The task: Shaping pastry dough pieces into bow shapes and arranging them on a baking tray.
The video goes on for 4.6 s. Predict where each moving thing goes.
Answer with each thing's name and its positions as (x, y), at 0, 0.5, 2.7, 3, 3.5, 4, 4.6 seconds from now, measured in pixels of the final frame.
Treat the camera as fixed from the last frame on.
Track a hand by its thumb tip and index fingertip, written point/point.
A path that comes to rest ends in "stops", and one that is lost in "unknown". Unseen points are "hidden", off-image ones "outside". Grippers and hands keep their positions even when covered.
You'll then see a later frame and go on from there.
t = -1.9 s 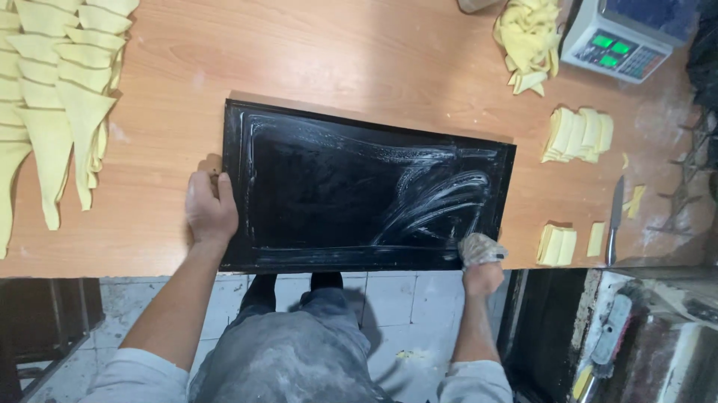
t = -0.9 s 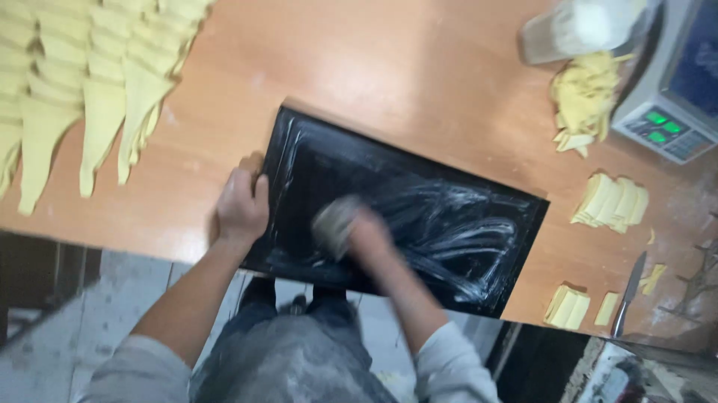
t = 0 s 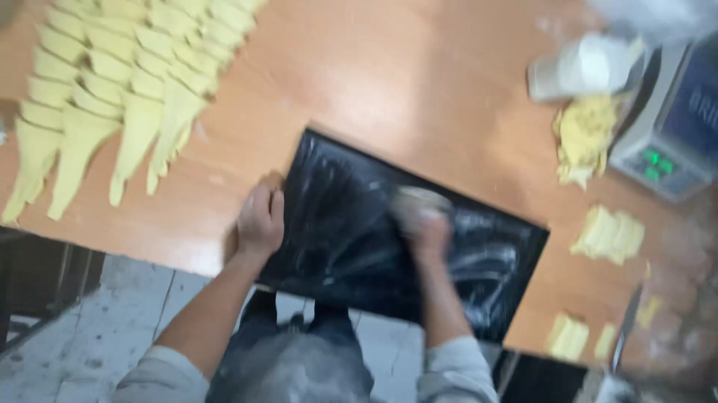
black baking tray: (395, 241) (402, 235) (357, 208) (385, 226) stops
crumpled plastic bag of grease: (418, 208) (361, 187) (520, 63) stops
yellow pastry dough piece: hidden hidden (574, 324) (575, 323) (587, 336) (555, 283) (521, 226)
left hand: (278, 188)/(272, 192) (279, 191)/(271, 192) (306, 209)/(300, 205) (480, 297)/(486, 280) (570, 345)/(604, 340) (545, 276)/(535, 282) (516, 228)/(510, 215)
right hand: (419, 216)/(420, 222) (360, 199)/(363, 194) (570, 322)/(574, 306) (563, 328)/(570, 322) (577, 329)/(573, 318) (564, 293)/(576, 281) (528, 228)/(535, 219)

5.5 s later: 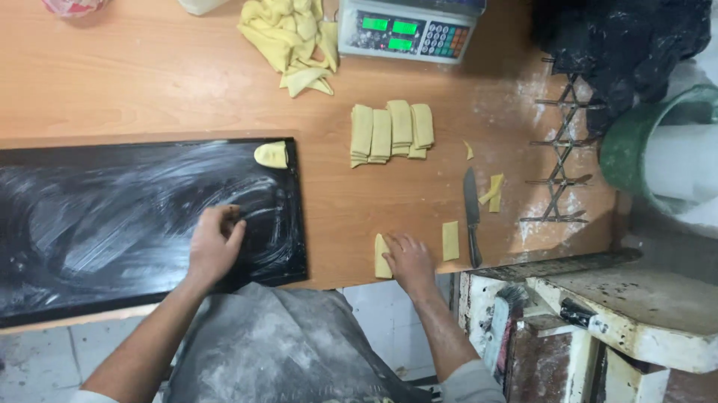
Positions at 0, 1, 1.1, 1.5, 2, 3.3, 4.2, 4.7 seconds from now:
yellow pastry dough piece: (385, 255) (345, 255) (331, 255) (291, 255) (256, 203) (274, 185) (268, 187) (268, 187)
left hand: (243, 222)/(236, 208) (314, 288)/(321, 257) (305, 278)/(318, 256) (262, 266)/(279, 253) (260, 201)/(260, 205) (269, 189)/(254, 179) (329, 243)/(320, 231) (326, 244)/(322, 236)
right hand: (385, 255)/(387, 236) (345, 248)/(345, 232) (336, 247)/(331, 232) (293, 256)/(290, 242) (266, 214)/(267, 197) (322, 210)/(323, 203) (333, 251)/(336, 235) (343, 240)/(343, 230)

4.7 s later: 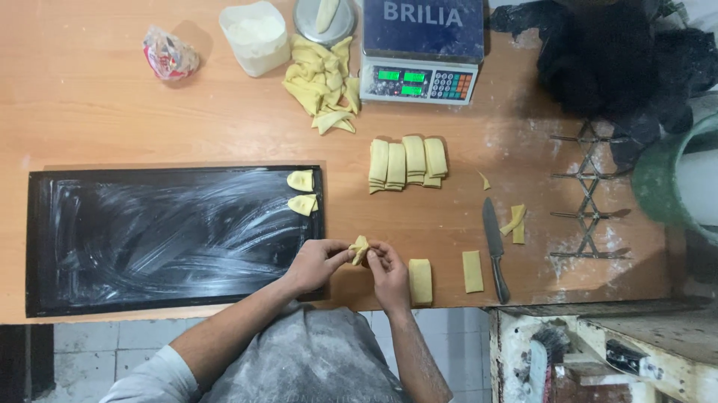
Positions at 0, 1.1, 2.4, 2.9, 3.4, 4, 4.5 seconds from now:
yellow pastry dough piece: (359, 249) (342, 268) (307, 228) (309, 221) (315, 221) stops
yellow pastry dough piece: hidden (377, 239) (377, 239) (377, 239) (384, 229) (360, 273) (319, 262)
left hand: (352, 254)/(349, 248) (313, 286)/(339, 263) (308, 230)/(306, 224) (307, 226)/(301, 215) (320, 267)/(314, 246) (350, 290)/(351, 276) (318, 254)/(325, 260)
right hand: (369, 253)/(369, 245) (339, 271)/(335, 261) (309, 228)/(321, 222) (314, 237)/(316, 226) (384, 246)/(397, 241) (364, 272)/(363, 264) (313, 278)/(314, 258)

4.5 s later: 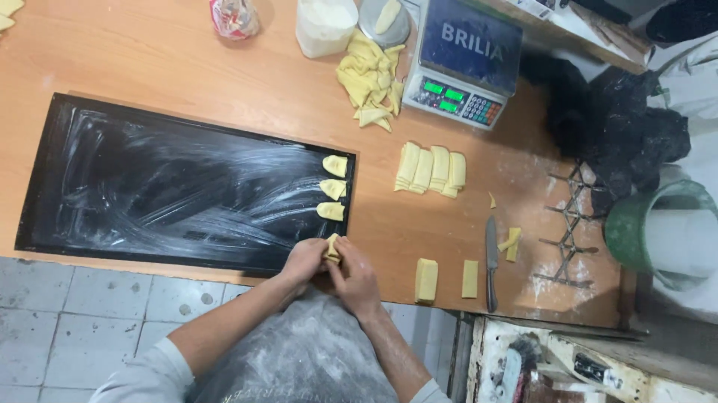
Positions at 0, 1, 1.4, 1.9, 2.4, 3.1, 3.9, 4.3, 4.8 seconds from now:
yellow pastry dough piece: (332, 249) (325, 227) (335, 232) (327, 230) stops
yellow pastry dough piece: hidden hidden (428, 279) (420, 265) (374, 253) (326, 258) (326, 255) (334, 251) (317, 250)
yellow pastry dough piece: hidden hidden hidden hidden (431, 277) (431, 277) (431, 277) (429, 274) (385, 244)
left hand: (327, 243)/(331, 250) (323, 230)/(317, 222) (341, 247)/(339, 232) (401, 295)/(414, 264) (367, 259)/(359, 255) (320, 262)/(319, 246) (323, 254)/(308, 243) (332, 253)/(324, 241) (367, 261)/(383, 241)
right hand: (331, 261)/(337, 242) (335, 241)/(330, 231) (426, 278)/(432, 264) (421, 261)/(415, 250) (378, 256)/(382, 247) (327, 263)/(330, 253) (353, 266)/(349, 259) (421, 290)/(430, 278) (397, 241)/(390, 230)

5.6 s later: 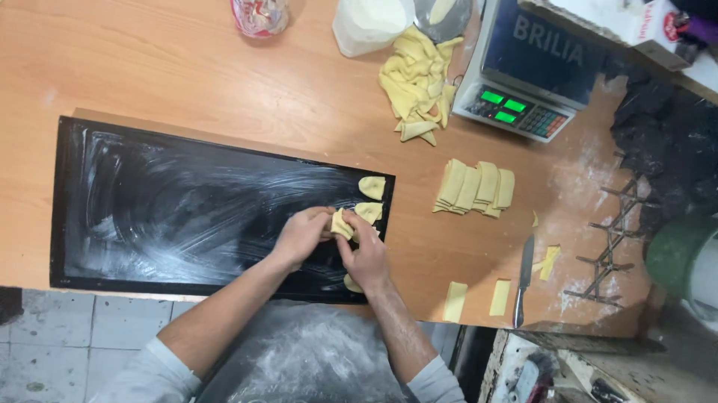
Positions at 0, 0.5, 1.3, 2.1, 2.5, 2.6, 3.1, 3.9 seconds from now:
yellow pastry dough piece: (342, 224) (338, 188) (348, 185) stops
yellow pastry dough piece: (454, 301) (454, 301) (462, 313) (469, 310) (466, 303) (481, 298) (423, 298) (338, 222)
left hand: (327, 213)/(335, 215) (334, 191)/(329, 182) (312, 226)/(311, 216) (392, 294)/(391, 287) (396, 300)/(397, 293) (400, 306)/(401, 293) (390, 311)/(412, 297) (323, 219)/(326, 206)
right hand: (340, 230)/(349, 213) (340, 190)/(354, 185) (454, 304)/(460, 277) (451, 310)/(465, 307) (459, 302)/(459, 298) (477, 289)/(472, 286) (412, 289)/(413, 275) (341, 223)/(350, 212)

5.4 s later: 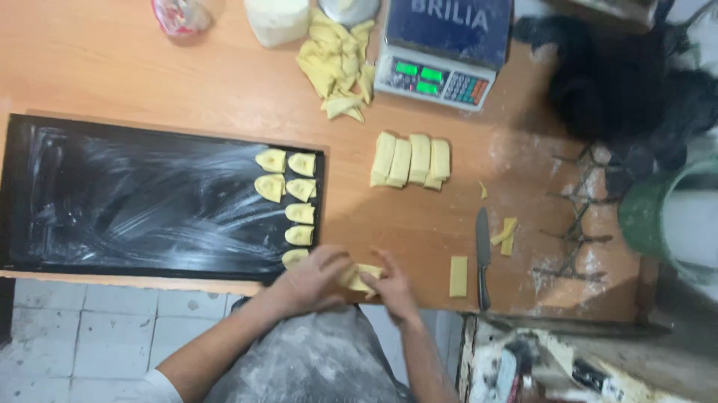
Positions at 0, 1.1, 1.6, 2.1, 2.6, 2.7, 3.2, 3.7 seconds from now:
yellow pastry dough piece: (362, 278) (288, 237) (270, 214) (270, 212) (266, 211) (271, 216) stops
left hand: (337, 288)/(342, 255) (280, 233)/(288, 235) (268, 219)/(270, 207) (271, 214)/(261, 202) (267, 231)/(257, 218) (276, 233)/(269, 220) (303, 240)/(302, 224) (243, 274)/(240, 255)
right hand: (366, 274)/(375, 254) (278, 252)/(280, 235) (268, 216)/(279, 204) (286, 224)/(283, 214) (381, 175)/(388, 165) (379, 169)/(388, 162) (413, 152)/(415, 155) (374, 162)/(380, 151)

